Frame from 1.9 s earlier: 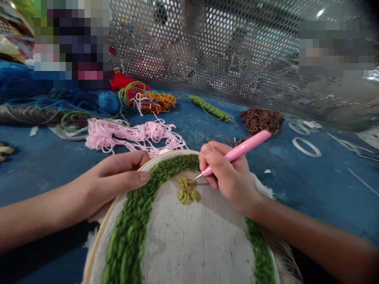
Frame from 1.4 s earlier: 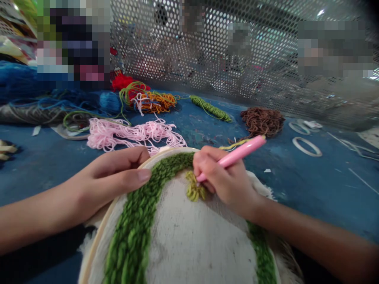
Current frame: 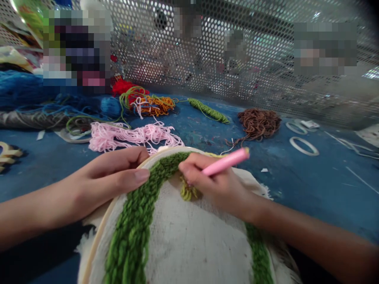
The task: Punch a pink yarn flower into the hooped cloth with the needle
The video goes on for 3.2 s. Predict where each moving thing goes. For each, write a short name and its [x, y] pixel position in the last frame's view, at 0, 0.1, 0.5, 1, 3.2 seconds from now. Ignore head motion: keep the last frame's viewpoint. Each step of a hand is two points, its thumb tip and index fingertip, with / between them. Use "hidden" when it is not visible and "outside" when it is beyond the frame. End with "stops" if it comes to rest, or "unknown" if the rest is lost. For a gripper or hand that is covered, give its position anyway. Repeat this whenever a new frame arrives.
pink punch needle: [218, 166] [225, 154] [226, 145] [224, 148] [212, 170]
right hand: [178, 167]/[191, 184] [191, 152]/[198, 175] [208, 135]/[206, 158] [203, 138]/[200, 160] [173, 170]/[179, 184]

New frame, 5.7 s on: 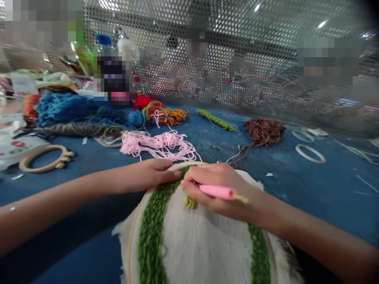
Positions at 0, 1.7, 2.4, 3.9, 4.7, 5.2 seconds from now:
wooden embroidery hoop with cloth: [201, 241] [219, 229] [216, 226] [219, 223] [219, 226] [221, 225]
pink punch needle: [210, 190] [233, 178] [230, 232] [226, 222] [230, 221] [241, 177]
left hand: [189, 171]/[177, 176] [188, 198]/[186, 192] [196, 199]/[201, 186] [191, 189]/[199, 182] [191, 193]/[196, 185] [190, 199]/[197, 186]
right hand: [185, 185]/[192, 193] [207, 174]/[211, 194] [186, 215]/[193, 220] [186, 217]/[194, 223] [190, 209]/[197, 216] [216, 169]/[220, 192]

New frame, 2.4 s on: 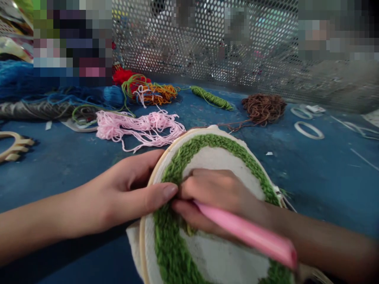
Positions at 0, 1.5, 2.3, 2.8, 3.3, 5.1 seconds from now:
pink punch needle: [234, 225] [227, 211] [233, 211] [248, 154] [242, 184] [234, 154]
left hand: [187, 187]/[195, 170] [182, 175]/[193, 165] [182, 179]/[189, 169] [181, 187]/[190, 170] [182, 179]/[193, 170] unknown
right hand: [176, 209]/[186, 212] [176, 211]/[187, 215] [181, 201]/[191, 207] [214, 146]/[220, 176] [190, 190]/[204, 206] [197, 158]/[206, 184]

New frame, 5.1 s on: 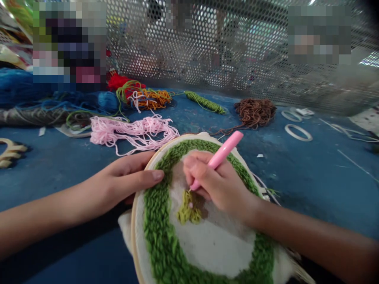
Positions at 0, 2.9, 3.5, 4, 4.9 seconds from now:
wooden embroidery hoop with cloth: hidden [208, 221] [213, 232] [189, 203] [181, 199]
pink punch needle: [217, 159] [209, 198] [230, 160] [288, 111] [231, 136]
right hand: [182, 163]/[192, 188] [165, 200]/[179, 209] [196, 157]/[203, 183] [252, 100]/[247, 125] [209, 134]/[209, 151]

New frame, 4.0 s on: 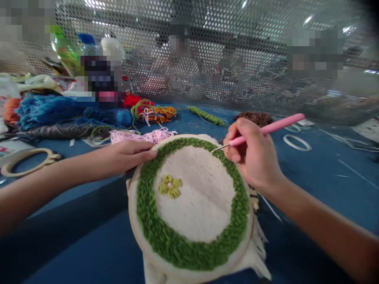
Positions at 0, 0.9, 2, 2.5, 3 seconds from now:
wooden embroidery hoop with cloth: [191, 204] [184, 198] hidden [177, 196] [173, 196]
pink punch needle: [262, 131] [225, 147] [230, 135] [273, 147] [306, 156]
left hand: [158, 153]/[157, 157] [153, 175]/[171, 173] unknown
right hand: [237, 122]/[234, 140] [208, 146]/[208, 160] [213, 136]/[214, 149] [246, 154]/[252, 175] [249, 169]/[253, 193]

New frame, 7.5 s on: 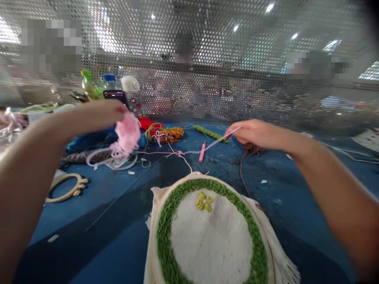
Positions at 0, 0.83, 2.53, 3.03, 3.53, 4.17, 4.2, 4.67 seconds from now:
thin wire needle threader: [117, 199] [117, 199] hidden hidden hidden hidden hidden [182, 161]
right hand: [234, 130]/[230, 138] [129, 208]/[128, 211] unknown

